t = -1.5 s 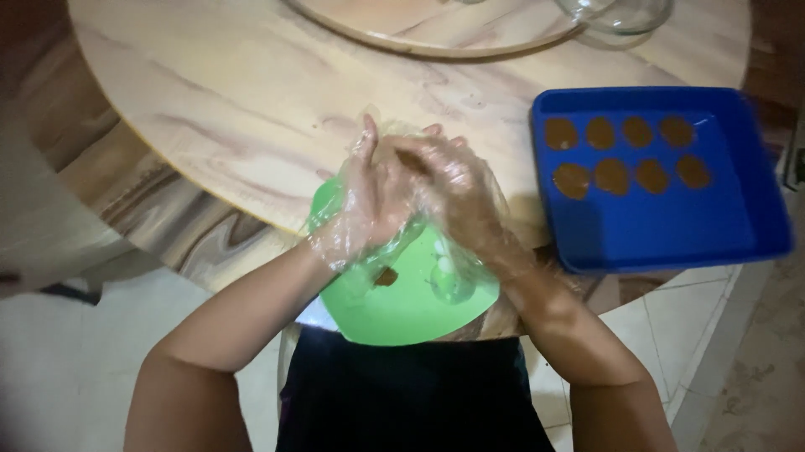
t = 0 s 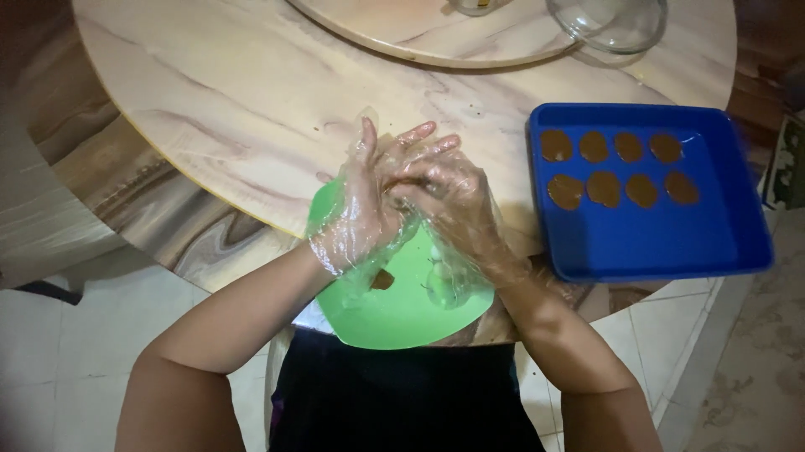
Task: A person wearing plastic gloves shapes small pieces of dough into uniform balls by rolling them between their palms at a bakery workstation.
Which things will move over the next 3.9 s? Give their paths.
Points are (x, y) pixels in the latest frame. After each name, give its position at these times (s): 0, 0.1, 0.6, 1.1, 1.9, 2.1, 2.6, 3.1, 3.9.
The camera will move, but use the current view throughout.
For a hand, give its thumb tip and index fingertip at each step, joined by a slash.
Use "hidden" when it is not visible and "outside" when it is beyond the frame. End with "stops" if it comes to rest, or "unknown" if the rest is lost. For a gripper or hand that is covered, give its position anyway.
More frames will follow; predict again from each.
small brown dough piece: (400, 191) (397, 194) (407, 196) (406, 193) (412, 187) (418, 188) (412, 181) (417, 190) (410, 202)
left hand: (358, 120)/(427, 128) (363, 122)/(432, 131) (369, 107)/(415, 127) (357, 128)/(428, 131) (372, 118)/(440, 142) (367, 125)/(435, 137) (383, 135)/(435, 147) (385, 123)/(442, 143) (384, 131)/(442, 159)
right hand: (386, 192)/(389, 172) (380, 198)/(382, 180) (380, 196)/(377, 183) (377, 192)/(376, 177) (387, 192)/(376, 167) (395, 191)/(390, 181) (408, 170)/(401, 155) (421, 164)/(410, 155) (400, 187)/(398, 175)

